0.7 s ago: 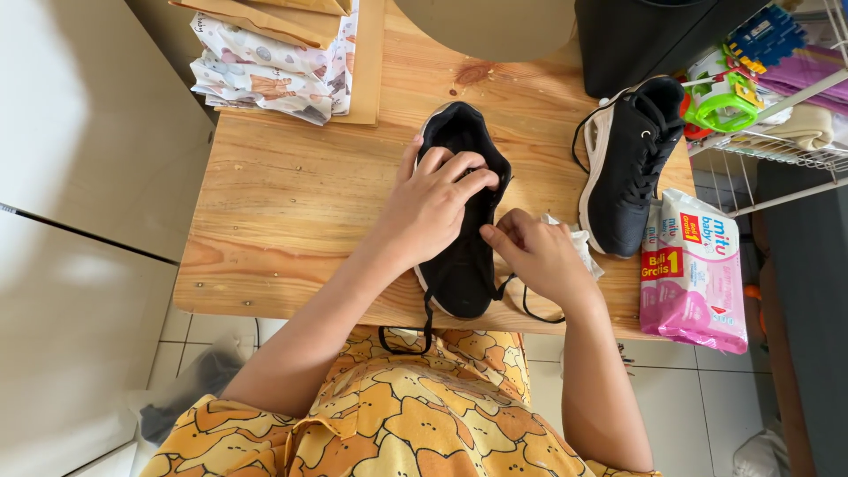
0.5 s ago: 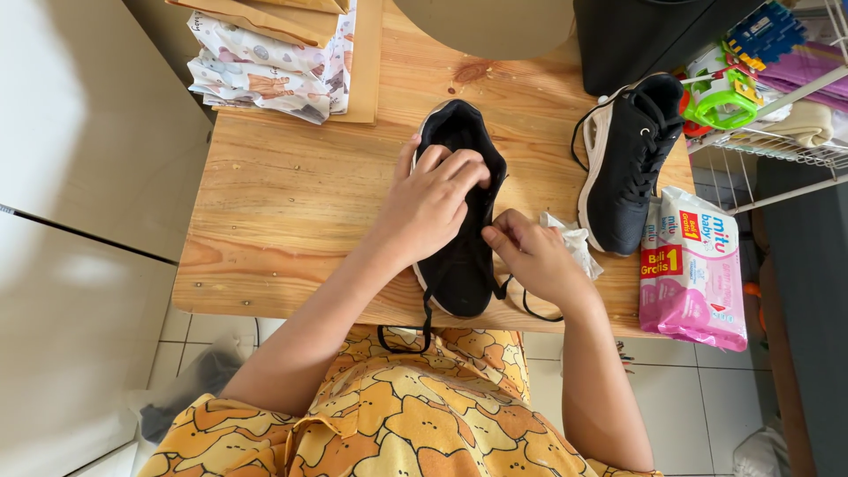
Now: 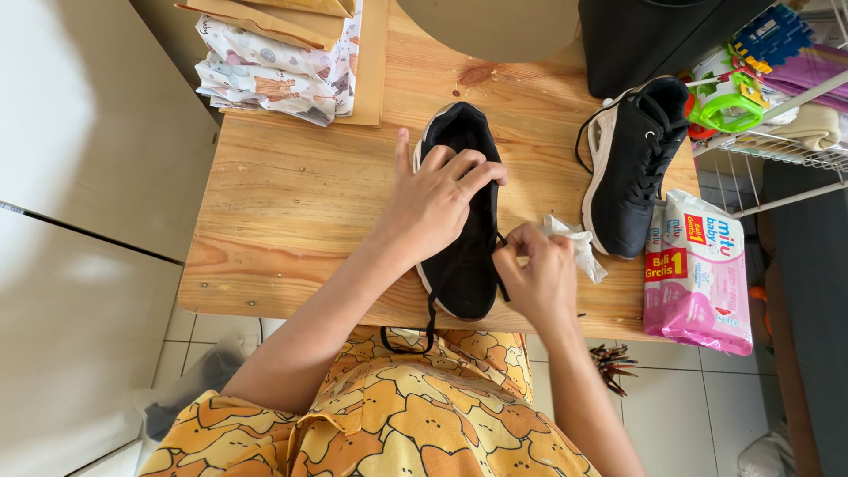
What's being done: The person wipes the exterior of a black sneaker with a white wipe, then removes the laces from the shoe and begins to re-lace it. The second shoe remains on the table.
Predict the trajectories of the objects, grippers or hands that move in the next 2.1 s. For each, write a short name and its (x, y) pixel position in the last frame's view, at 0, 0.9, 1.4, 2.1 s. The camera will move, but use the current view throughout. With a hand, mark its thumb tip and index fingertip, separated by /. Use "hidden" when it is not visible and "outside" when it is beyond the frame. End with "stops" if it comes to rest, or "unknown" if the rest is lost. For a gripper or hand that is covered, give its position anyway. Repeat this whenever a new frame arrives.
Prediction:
black shoelace: (502, 260) (507, 263) (518, 272) (538, 248)
left hand: (463, 194)/(495, 173) (477, 209)/(497, 180) (477, 202)/(490, 198) (480, 213)/(493, 202)
right hand: (504, 246)/(506, 249) (509, 259)/(511, 261) (524, 259)/(518, 262) (564, 245)/(559, 249)

